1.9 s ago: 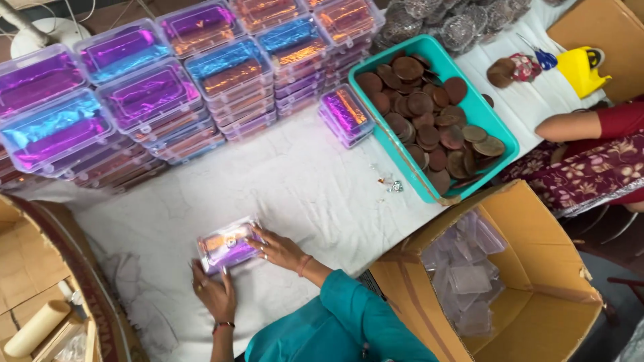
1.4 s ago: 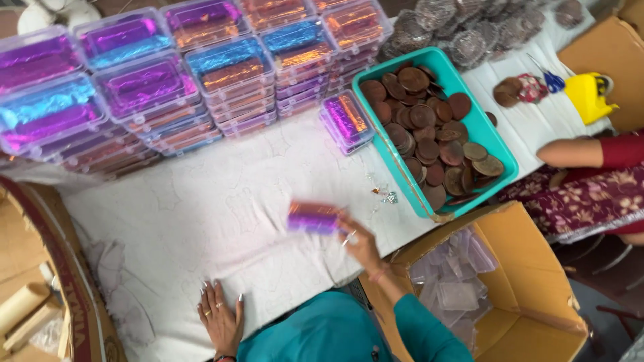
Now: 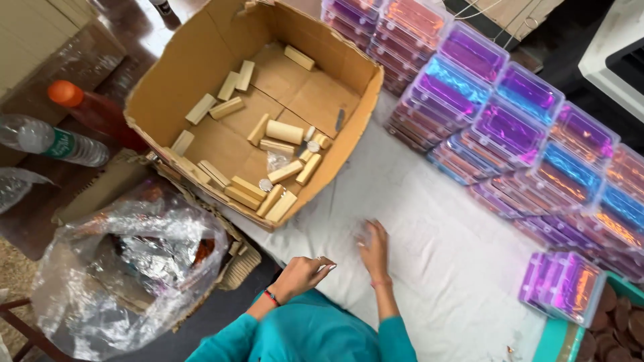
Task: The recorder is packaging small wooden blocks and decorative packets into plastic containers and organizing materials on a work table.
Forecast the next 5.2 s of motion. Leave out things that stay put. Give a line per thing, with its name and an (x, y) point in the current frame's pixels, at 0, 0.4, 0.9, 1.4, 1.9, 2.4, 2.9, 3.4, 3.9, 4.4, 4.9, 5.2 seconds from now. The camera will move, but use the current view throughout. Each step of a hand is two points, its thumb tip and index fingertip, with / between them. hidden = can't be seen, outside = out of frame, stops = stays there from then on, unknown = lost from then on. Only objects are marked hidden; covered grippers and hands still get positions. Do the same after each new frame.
small white wiping cloth: hidden hidden (349, 232) (355, 226) (358, 237) (376, 258) (378, 262) (373, 265) (373, 262) (373, 262) (371, 262) (375, 274)
pale wooden block: (282, 206) (282, 206) (282, 206) (287, 188) (293, 166) (300, 141) (399, 222) (395, 210) stops
pale wooden block: (270, 200) (270, 200) hidden hidden hidden (299, 127) (396, 234) (392, 227) stops
pale wooden block: (309, 168) (309, 168) (309, 168) (309, 168) (309, 168) (309, 168) (309, 168) (309, 168) (309, 168) (309, 168) (316, 147) (357, 205)
pale wooden block: (286, 171) (286, 171) (286, 171) (286, 171) (286, 171) (286, 171) (286, 171) (286, 171) (286, 171) (305, 155) (304, 142) (347, 192)
left hand: (328, 270)/(332, 266) (280, 166)/(277, 157) (299, 205)/(288, 197) (283, 215)/(299, 193) (270, 207)/(287, 195) (301, 155)/(298, 142) (391, 224)/(389, 214) (292, 134)/(284, 135) (296, 169)/(290, 160) (313, 162)/(302, 150) (310, 158)/(299, 139) (350, 207)/(346, 187)
right hand: (360, 239)/(367, 221) (318, 201)/(320, 187) (362, 246)/(364, 248) (364, 243)/(364, 247) (361, 254)/(362, 258) (378, 277)/(377, 273) (380, 276)/(381, 279) (384, 283)/(381, 282) (386, 278)/(384, 276) (386, 277)/(384, 277) (382, 280)/(380, 284) (381, 286)/(383, 279)

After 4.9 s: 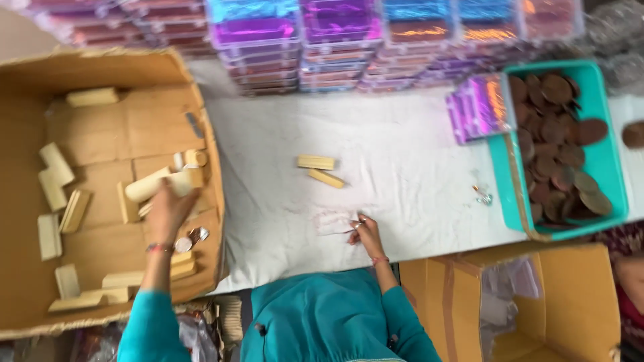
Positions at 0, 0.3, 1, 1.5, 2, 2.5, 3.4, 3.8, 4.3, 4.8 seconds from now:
small white wiping cloth: (334, 222) (341, 227) (399, 213) (387, 207) (380, 209) (390, 210) (392, 210) (398, 190) (403, 193) (390, 196)
pale wooden block: (193, 179) (278, 203) (297, 203) stops
pale wooden block: (178, 184) (263, 200) (380, 199) (373, 182) (391, 193) (383, 188) (403, 197) (410, 214) (405, 204) (371, 202)
left hand: (200, 191)/(170, 181) (276, 207)/(256, 191) (364, 186)/(373, 174) (355, 175)/(356, 158) (368, 190)/(374, 169) (367, 188)/(384, 175) (385, 194)/(387, 176) (396, 197)/(394, 178) (400, 198)/(391, 173) (350, 188)/(350, 169)
right hand: (354, 221)/(355, 224) (357, 226)/(354, 218) (408, 213)/(402, 198) (388, 232)/(374, 218) (382, 212)/(375, 190) (391, 198)/(390, 171) (396, 184)/(394, 157) (404, 173)/(394, 154) (410, 180)/(399, 159) (407, 186)/(396, 174)

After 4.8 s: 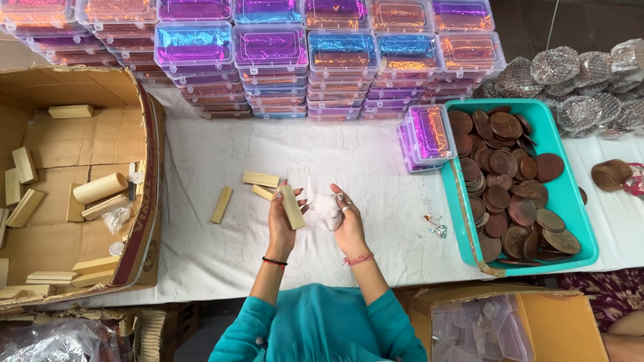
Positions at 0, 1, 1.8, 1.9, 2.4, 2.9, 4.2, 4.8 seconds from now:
small white wiping cloth: (324, 209) (303, 222) (311, 219) (307, 222) (298, 214) (304, 205) (338, 210) (334, 213)
pale wooden block: (292, 206) (291, 194) (304, 195) (301, 194) (289, 192) (295, 191) (337, 219) (327, 205)
left hand: (280, 196)/(286, 181) (285, 191)/(287, 177) (296, 194)/(296, 177) (294, 195)/(295, 175) (285, 193)/(283, 175) (292, 191)/(296, 175) (335, 227)/(325, 225) (326, 217)/(318, 227)
right hand: (341, 199)/(331, 188) (308, 228)/(299, 205) (316, 212)/(312, 200) (310, 219)/(311, 199) (305, 226)/(295, 204) (304, 220)/(306, 193) (352, 193)/(341, 202) (338, 206)/(334, 199)

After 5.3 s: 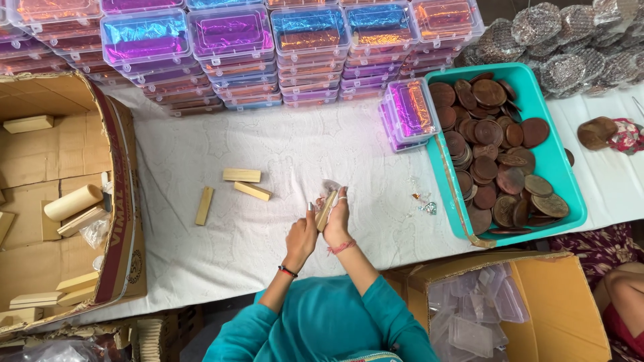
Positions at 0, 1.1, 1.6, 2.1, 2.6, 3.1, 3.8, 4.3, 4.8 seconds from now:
small white wiping cloth: (329, 193) hidden (313, 193) (329, 200) (327, 200) (324, 196) (322, 193) (312, 202) (294, 195)
pale wooden block: (326, 209) hidden hidden (324, 206) (324, 205) (322, 208) (323, 207) (299, 190) (300, 213)
left hand: (310, 209)/(316, 232) (295, 197)/(300, 185) (311, 209)/(306, 190) (323, 221)/(315, 220) (319, 219)/(322, 231) (317, 220)/(320, 233) (309, 212)/(322, 235) (289, 194)/(289, 197) (291, 198)/(295, 185)
right hand: (344, 186)/(326, 191) (308, 198)/(303, 179) (310, 190)/(306, 173) (333, 183)/(325, 183) (336, 184)/(318, 193) (330, 180)/(315, 190) (339, 178)/(316, 186) (308, 200)/(305, 199) (297, 198)/(292, 177)

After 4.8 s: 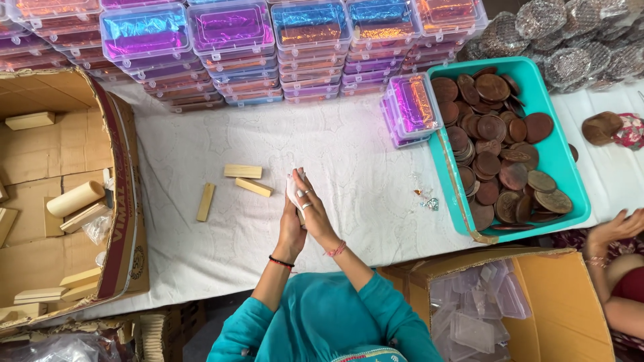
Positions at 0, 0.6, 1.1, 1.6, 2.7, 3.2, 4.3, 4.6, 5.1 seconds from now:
small white wiping cloth: (294, 191) (308, 194) (299, 204) (320, 201) (316, 204) (326, 188) (301, 203) (313, 188) (333, 194)
pale wooden block: (300, 209) (292, 199) (289, 203) (287, 206) (302, 203) (291, 207) (295, 187) (306, 196) (324, 209)
left hand: (291, 194)/(294, 181) (280, 190)/(293, 175) (298, 196)/(306, 183) (292, 200)/(285, 190) (306, 209)/(309, 194) (284, 195)/(299, 186) (293, 192)/(289, 173) (313, 211)/(305, 187) (312, 208)/(311, 233)
right hand: (297, 194)/(292, 173) (313, 198)/(318, 184) (300, 211)/(295, 183) (333, 191)/(329, 187) (321, 209)/(316, 190) (344, 193)/(338, 186) (306, 218)/(303, 189) (320, 188)/(311, 182) (347, 185)/(335, 179)

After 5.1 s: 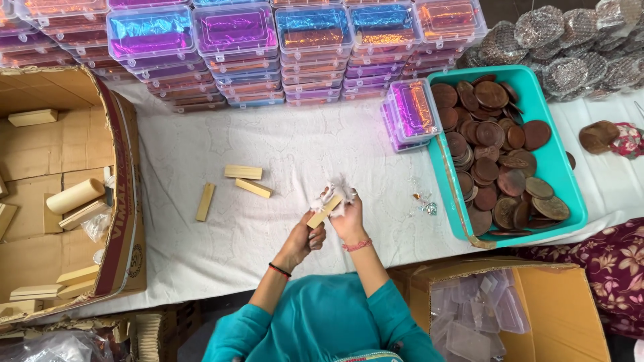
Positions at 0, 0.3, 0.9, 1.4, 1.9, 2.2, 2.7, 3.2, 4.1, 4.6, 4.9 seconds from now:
small white wiping cloth: (333, 196) (317, 193) (320, 202) (301, 214) (298, 213) (287, 209) (296, 192) (325, 193) (363, 178) (295, 190) (292, 200)
pale wooden block: (254, 188) (254, 188) (254, 188) (254, 188) (254, 188) (254, 188) (254, 188) (254, 188) (256, 192) (273, 184) (286, 178)
pale wooden block: (324, 211) (315, 215) (318, 202) (295, 190) (295, 192) (292, 186) (309, 197) (323, 206) (359, 168) stops
left hand: (312, 210)/(310, 234) (306, 212)/(314, 230) (318, 211)/(302, 190) (272, 190)/(267, 176) (289, 184)/(292, 167) (285, 194)/(301, 178) (293, 193)/(295, 178) (308, 204)/(297, 181) (253, 201)/(263, 190) (290, 198)/(299, 184) (277, 185)/(275, 167)
right hand: (347, 187)/(335, 181) (329, 195)/(331, 181) (332, 194)/(313, 195) (302, 215)/(299, 199) (304, 222)/(299, 205) (290, 217)/(283, 194) (298, 205)/(304, 175) (336, 185)/(317, 181) (366, 189)/(367, 172) (299, 203)/(289, 183) (298, 219)/(294, 192)

